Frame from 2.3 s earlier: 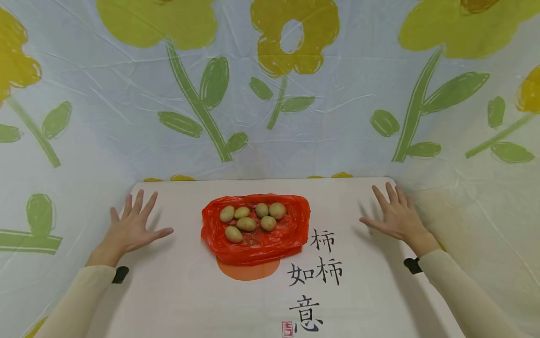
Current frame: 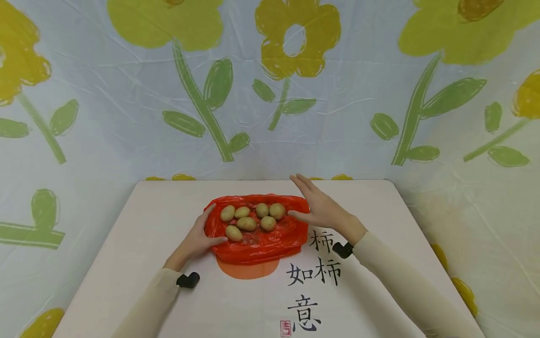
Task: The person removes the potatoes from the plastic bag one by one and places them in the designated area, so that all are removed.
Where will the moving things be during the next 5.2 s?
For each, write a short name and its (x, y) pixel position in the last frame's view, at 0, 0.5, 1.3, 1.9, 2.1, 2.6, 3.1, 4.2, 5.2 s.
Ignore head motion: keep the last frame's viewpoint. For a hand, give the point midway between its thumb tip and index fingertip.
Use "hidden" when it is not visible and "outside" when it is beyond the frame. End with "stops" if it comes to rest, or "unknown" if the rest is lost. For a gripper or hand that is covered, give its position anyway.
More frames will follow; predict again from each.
small yellow potato: (228, 213) (228, 213) (228, 213) (228, 213) (227, 213) (227, 214) (228, 213) (258, 188) (299, 185)
right hand: (291, 195) (264, 190) (236, 203) (227, 211) (227, 211) (224, 215) (226, 213) (258, 188) (297, 185)

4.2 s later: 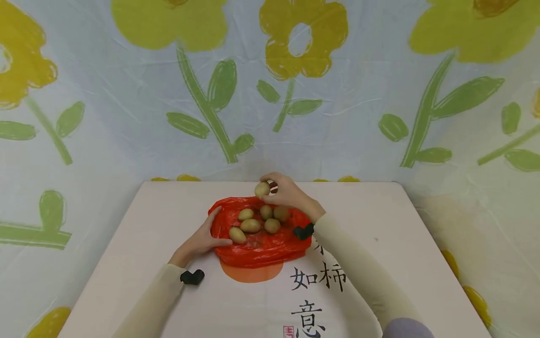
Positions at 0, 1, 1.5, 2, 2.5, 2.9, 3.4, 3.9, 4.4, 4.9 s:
small yellow potato: (262, 190) (303, 188) (315, 190) (322, 195) (328, 201) (332, 204) (336, 211) stops
right hand: (262, 190) (302, 188) (315, 190) (322, 195) (329, 201) (332, 204) (337, 211) (337, 213) (337, 212) (335, 207)

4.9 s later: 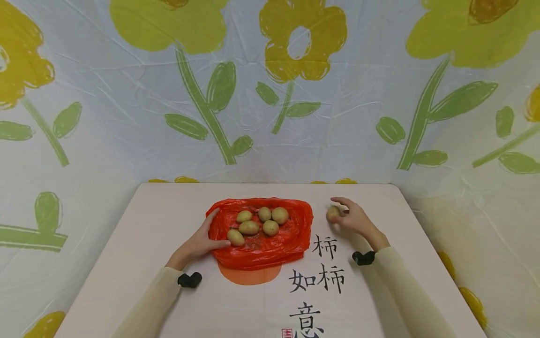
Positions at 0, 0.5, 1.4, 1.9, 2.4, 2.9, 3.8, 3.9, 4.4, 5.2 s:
oval yellow potato: (235, 238) (235, 238) (235, 238) (235, 238) (235, 238) (235, 238) (235, 237) (235, 236) (237, 231) (256, 212)
right hand: (333, 209) (323, 197) (275, 191) (250, 209) (241, 221) (236, 231) (231, 238) (232, 238) (236, 233) (255, 213)

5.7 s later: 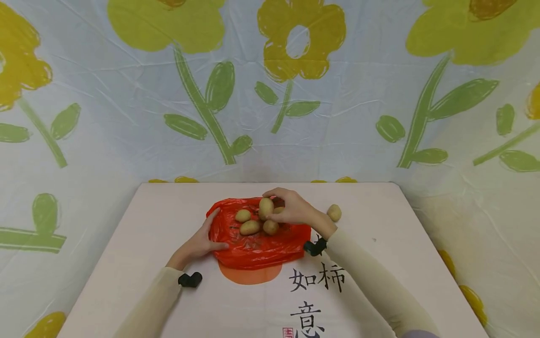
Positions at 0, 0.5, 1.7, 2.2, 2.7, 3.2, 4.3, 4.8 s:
oval yellow potato: (266, 207) (277, 200) (305, 197) (318, 198) (332, 201) (343, 205) (348, 213) (348, 216)
right hand: (267, 208) (278, 201) (306, 198) (320, 200) (334, 202) (345, 206) (351, 213) (350, 215)

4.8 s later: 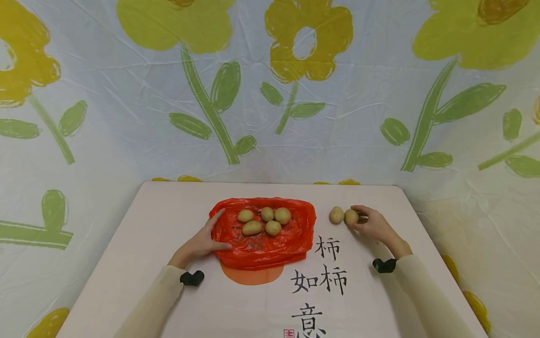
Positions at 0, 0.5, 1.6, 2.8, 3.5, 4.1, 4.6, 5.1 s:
right hand: (353, 217) (353, 216) (353, 216) (348, 204) (310, 192) (282, 192) (268, 196) (261, 204)

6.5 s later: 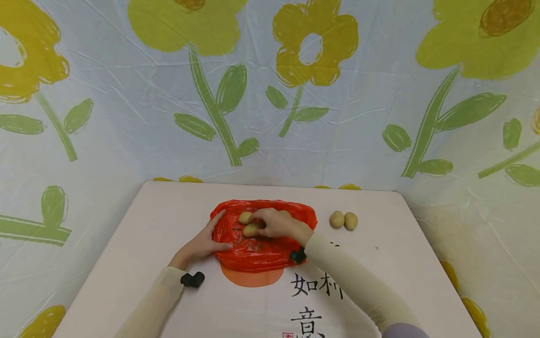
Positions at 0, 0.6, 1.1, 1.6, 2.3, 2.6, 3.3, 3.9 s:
oblong yellow potato: (251, 230) (249, 231) (246, 233) (245, 236) (245, 237) (245, 237) (247, 228) (255, 216)
right hand: (251, 229) (249, 232) (243, 235) (242, 239) (241, 240) (241, 240) (244, 231) (252, 219)

